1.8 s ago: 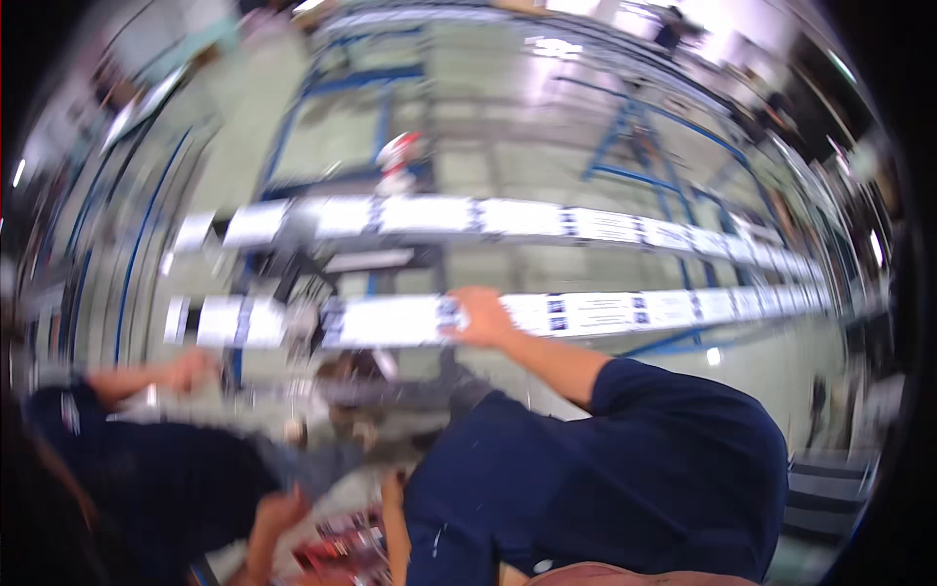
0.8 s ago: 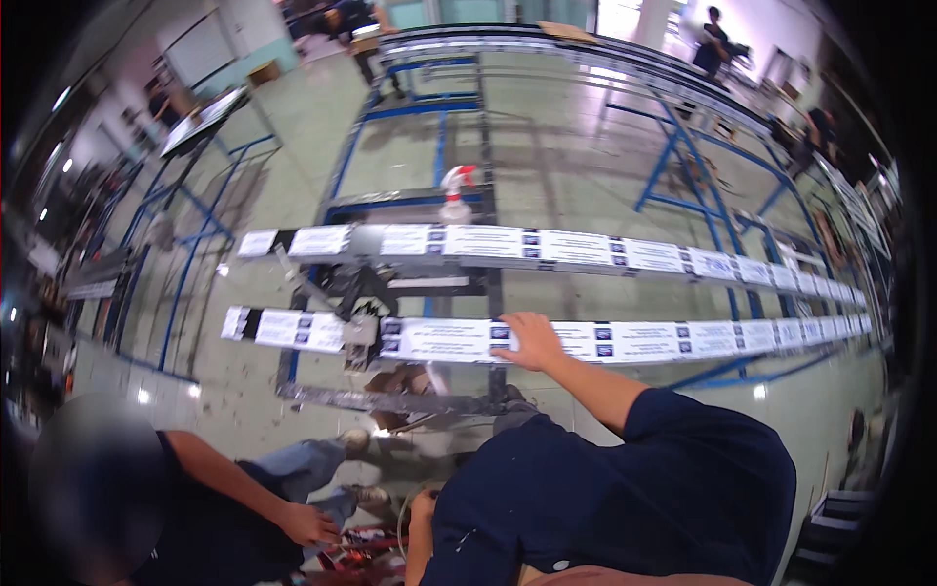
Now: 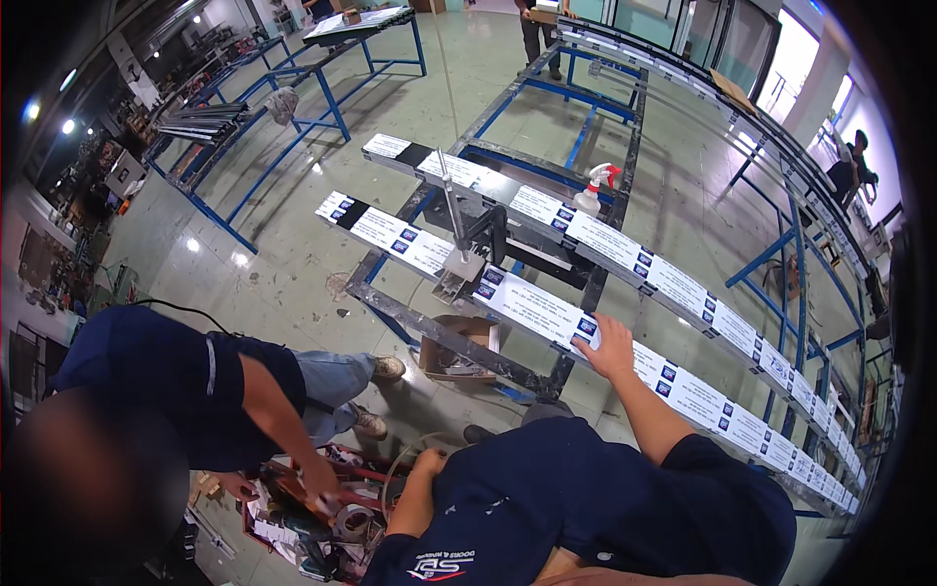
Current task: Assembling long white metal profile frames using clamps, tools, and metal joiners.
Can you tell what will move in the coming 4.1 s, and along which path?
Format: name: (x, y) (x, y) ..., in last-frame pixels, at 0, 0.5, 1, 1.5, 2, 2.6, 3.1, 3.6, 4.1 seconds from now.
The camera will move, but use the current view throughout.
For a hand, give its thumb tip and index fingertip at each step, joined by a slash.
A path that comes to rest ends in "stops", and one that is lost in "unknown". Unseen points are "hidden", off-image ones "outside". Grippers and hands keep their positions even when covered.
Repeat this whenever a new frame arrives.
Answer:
teal and black cordless drill: (313, 549) (313, 549) (313, 549) (313, 549) (313, 549) (313, 549) (313, 549) (299, 537) (309, 538)
left hand: (454, 458)/(445, 454) (452, 456)/(445, 454) (469, 446)/(475, 452) (468, 470)/(473, 473) (500, 510)/(495, 513) (503, 513)/(496, 515) (480, 501)/(473, 502) (310, 567)/(313, 572) (318, 581)/(317, 582)

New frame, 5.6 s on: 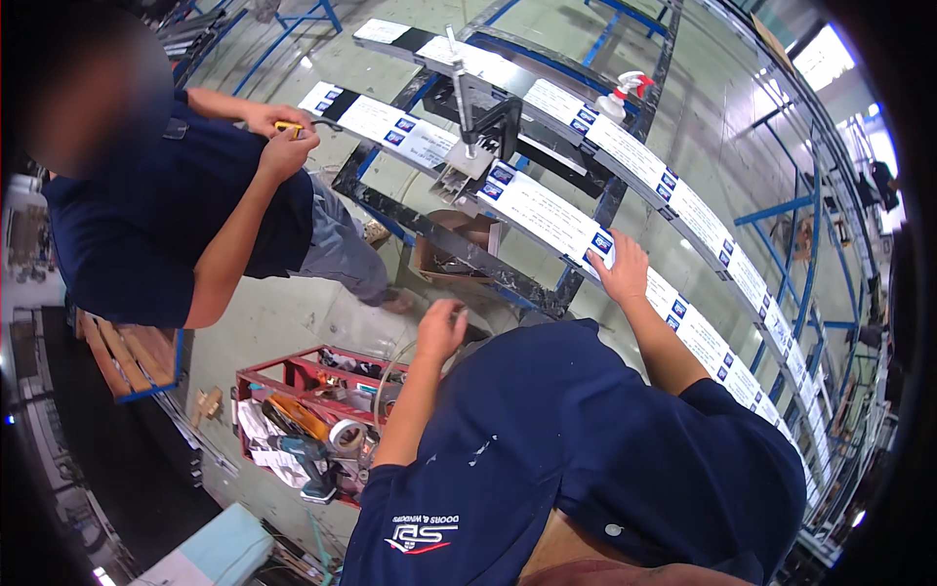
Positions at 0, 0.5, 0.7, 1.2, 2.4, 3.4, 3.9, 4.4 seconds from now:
left hand: (462, 314)/(456, 307) (457, 338)/(449, 335) (452, 355)/(445, 354) (441, 350)/(435, 348) (434, 328)/(427, 328) (436, 339)/(430, 339) stops
right hand: (593, 256)/(613, 233) (586, 269)/(610, 229) (576, 266)/(590, 217) (563, 247)/(581, 205) stops

